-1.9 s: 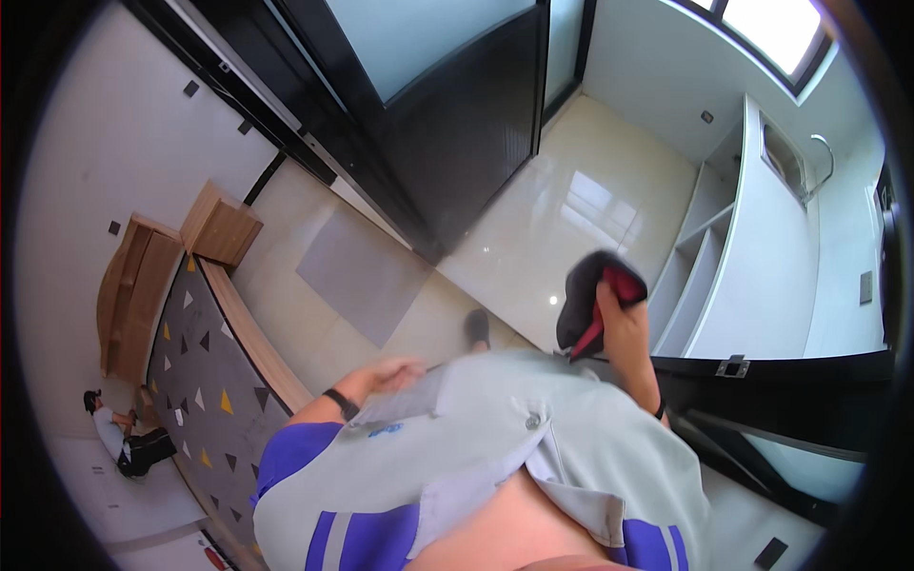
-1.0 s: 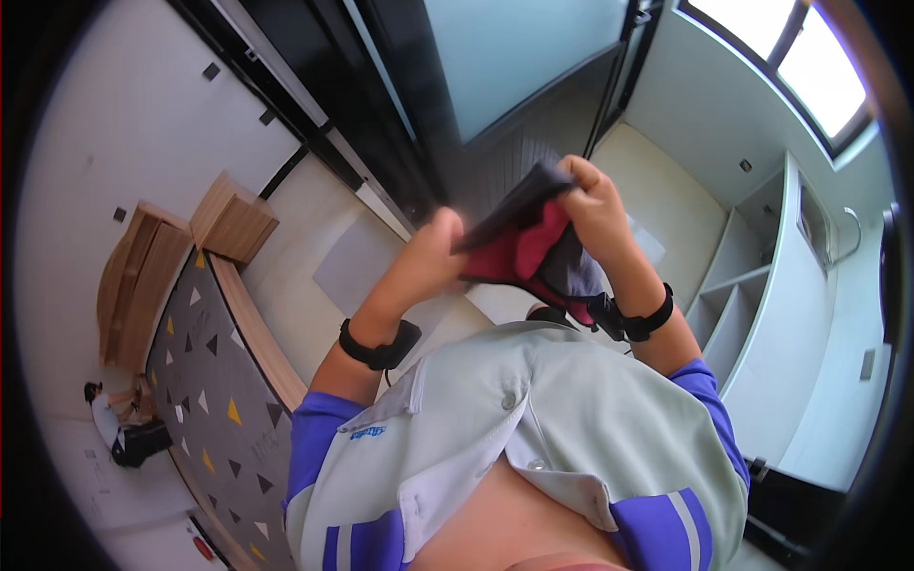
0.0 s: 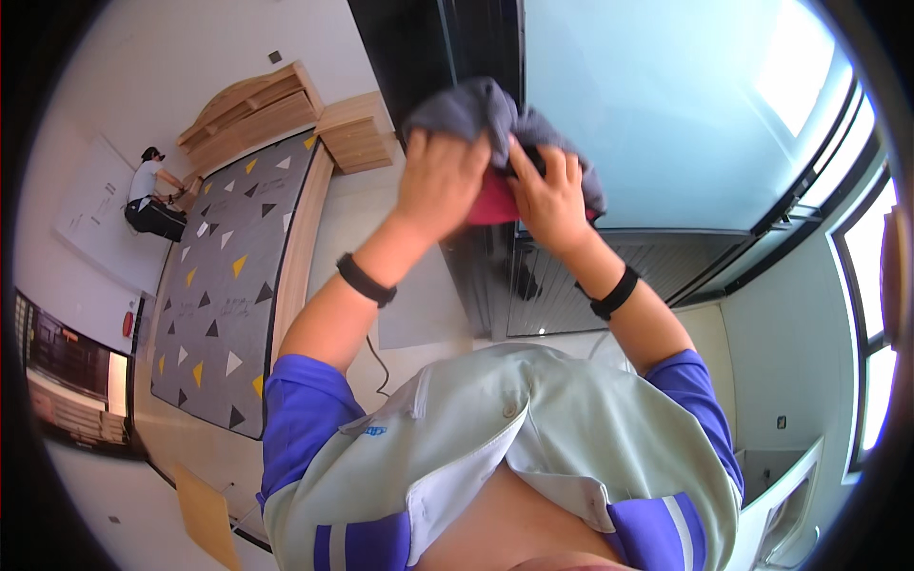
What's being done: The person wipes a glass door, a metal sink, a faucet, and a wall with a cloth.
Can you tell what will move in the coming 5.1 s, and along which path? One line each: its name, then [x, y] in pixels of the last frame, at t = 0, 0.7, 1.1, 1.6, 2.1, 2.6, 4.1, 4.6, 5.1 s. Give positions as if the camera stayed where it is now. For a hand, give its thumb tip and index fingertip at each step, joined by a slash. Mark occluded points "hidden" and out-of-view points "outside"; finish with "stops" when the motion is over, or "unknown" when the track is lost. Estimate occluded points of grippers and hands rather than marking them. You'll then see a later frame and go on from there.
gray and pink cleaning cloth: [497, 140] [496, 23] [491, 103] [500, 210] [457, 92] [446, 151] [434, 64] outside [415, 49]
left hand: [479, 158]/[494, 118] [482, 52]/outside [499, 135]/[505, 100] [501, 230]/[507, 209] [463, 110]/[455, 66] [472, 183]/[467, 149] [435, 81]/[440, 35] outside [447, 79]/[432, 31]
right hand: [517, 176]/[508, 138] [522, 57]/outside [524, 143]/[520, 102] [523, 226]/[523, 208] [485, 132]/[465, 88] [481, 196]/[466, 145] [471, 157]/[452, 102] outside [450, 159]/[443, 107]

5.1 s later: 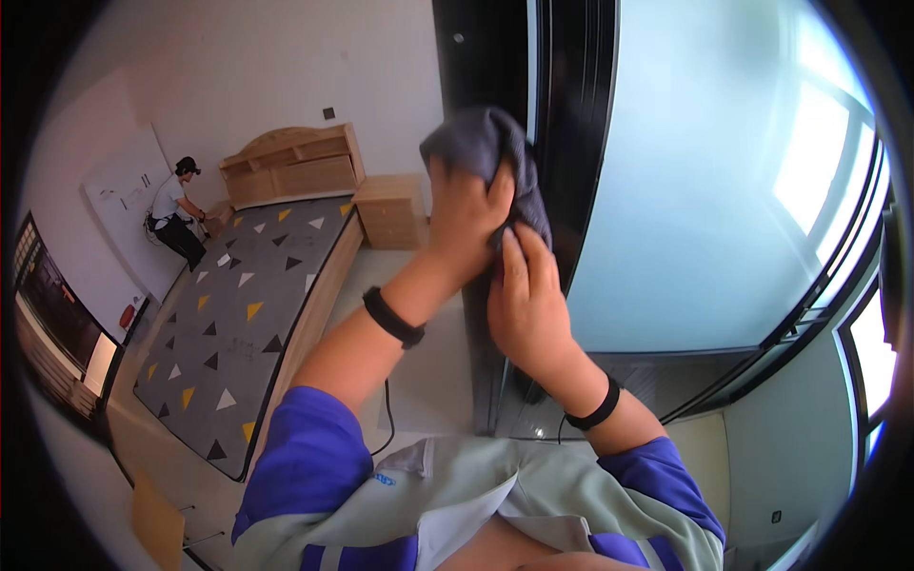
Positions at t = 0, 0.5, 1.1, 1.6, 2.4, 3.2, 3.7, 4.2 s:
gray and pink cleaning cloth: [493, 164] [488, 300] [511, 267] [493, 323] [488, 309] [497, 297] [485, 312] [523, 321]
left hand: [514, 198]/[513, 150] [501, 326]/[502, 301] [512, 269]/[511, 233] [503, 326]/[499, 308] [487, 307]/[502, 287] [503, 296]/[507, 282] [481, 321]/[498, 304] [506, 321]/[540, 302]
right hand: [506, 277]/[511, 228] [507, 360]/[503, 338] [535, 313]/[539, 277] [509, 367]/[505, 338] [482, 367]/[507, 318] [484, 351]/[513, 307] [479, 368]/[498, 333] [535, 359]/[564, 321]

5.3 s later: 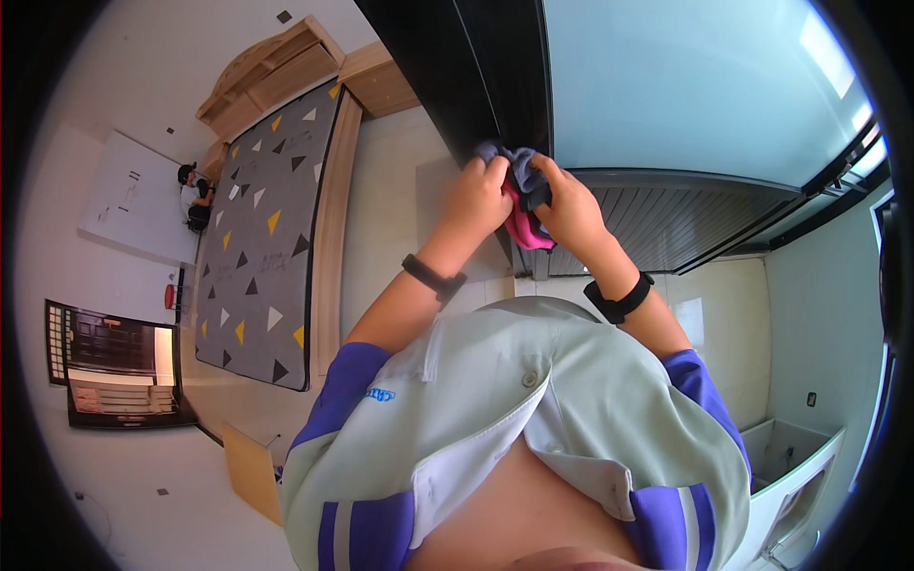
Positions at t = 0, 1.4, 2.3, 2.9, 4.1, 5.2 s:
gray and pink cleaning cloth: [520, 186] [515, 181] [520, 186] [489, 20] outside outside
left hand: [502, 181]/[506, 159] [494, 154]/[496, 138] [504, 161]/[500, 151] [493, 39]/outside [483, 24]/outside outside
right hand: [545, 196]/[535, 154] [524, 190]/[524, 158] [534, 192]/[530, 163] [524, 96]/[548, 23] [524, 70]/[515, 28] outside

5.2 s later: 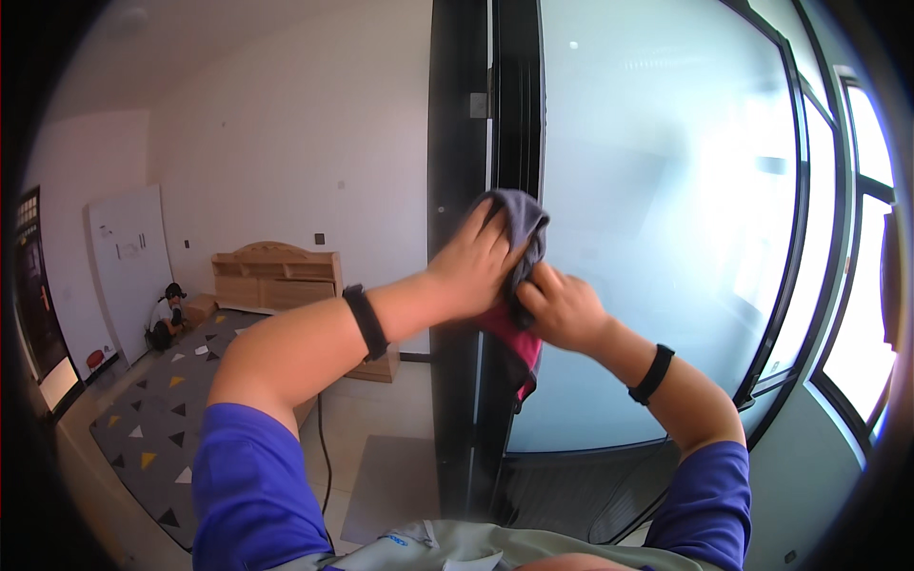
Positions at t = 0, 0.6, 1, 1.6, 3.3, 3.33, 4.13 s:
gray and pink cleaning cloth: [517, 257] [517, 234] [488, 413] [484, 452] [482, 495] [481, 497] [581, 474]
left hand: [510, 266]/[537, 220] [518, 251]/[536, 206] [495, 434]/[506, 407] [477, 471]/[499, 443] [466, 504]/[489, 486] [461, 509]/[485, 490] [574, 497]/[595, 476]
right hand: [526, 304]/[530, 283] [525, 283]/[532, 256] [498, 450]/[497, 429] [483, 483]/[491, 457] [495, 503]/[499, 492] [492, 508]/[496, 498] [595, 481]/[600, 463]

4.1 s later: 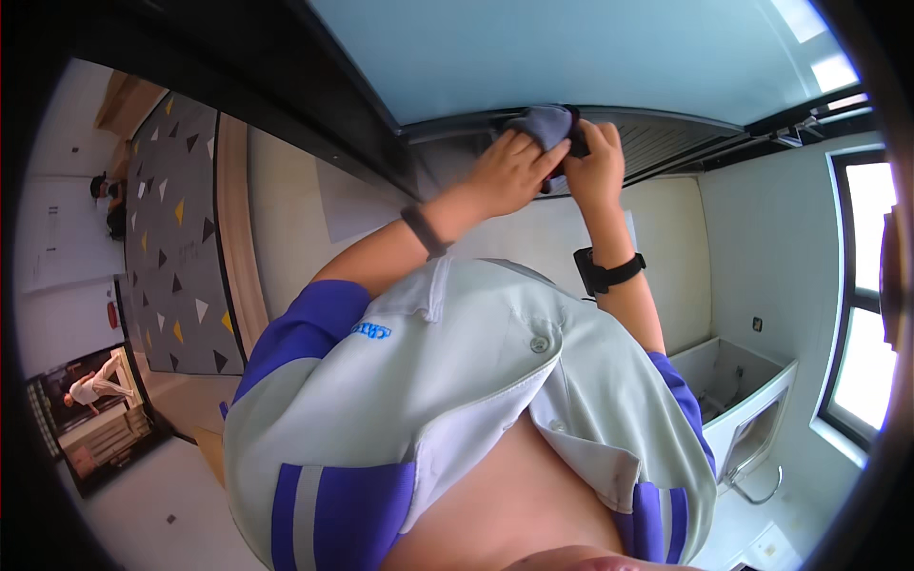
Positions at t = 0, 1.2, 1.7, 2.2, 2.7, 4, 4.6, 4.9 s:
gray and pink cleaning cloth: [547, 131] [591, 133] [659, 138] [689, 134] [689, 133] [701, 136] [756, 104] [745, 96]
left hand: [540, 165]/[567, 141] [570, 156]/[592, 130] [634, 157]/[664, 136] [668, 131]/[692, 123] [678, 153]/[700, 139] [695, 162]/[699, 137] [752, 131]/[758, 115] [732, 118]/[741, 103]
right hand: [569, 144]/[574, 118] [623, 140]/[630, 115] [685, 140]/[697, 136] [712, 129]/[715, 129] [701, 141]/[705, 128] [718, 142]/[717, 125] [759, 136]/[768, 113] [758, 120]/[765, 102]

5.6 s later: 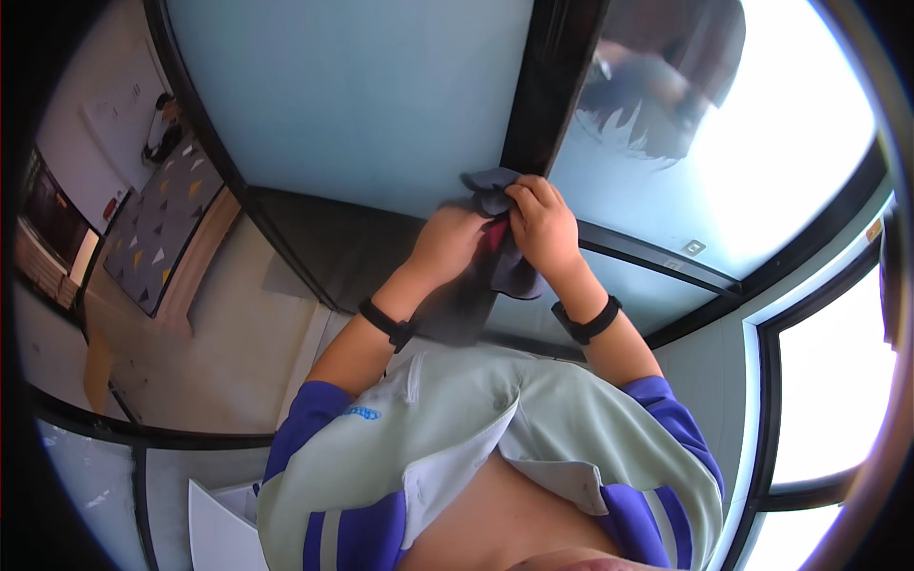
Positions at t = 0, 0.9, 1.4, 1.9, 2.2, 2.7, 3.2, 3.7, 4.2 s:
gray and pink cleaning cloth: [498, 221] [400, 229] [341, 295] [375, 361] [416, 381] [609, 377] [704, 336] [766, 228] [729, 236]
left hand: [481, 226]/[492, 209] [373, 246]/[362, 219] [252, 332]/[258, 328] [340, 424]/[342, 413] [402, 428]/[386, 415] [523, 364]/[527, 341] [676, 295]/[675, 285] [750, 224]/[777, 216] [713, 252]/[737, 244]
right hand: [519, 200]/[513, 189] [410, 182]/[395, 183] [357, 213]/[335, 212] [386, 329]/[351, 286] [436, 358]/[422, 335] [670, 368]/[680, 349] [732, 349]/[725, 337] [777, 247]/[795, 231] [731, 242]/[753, 226]

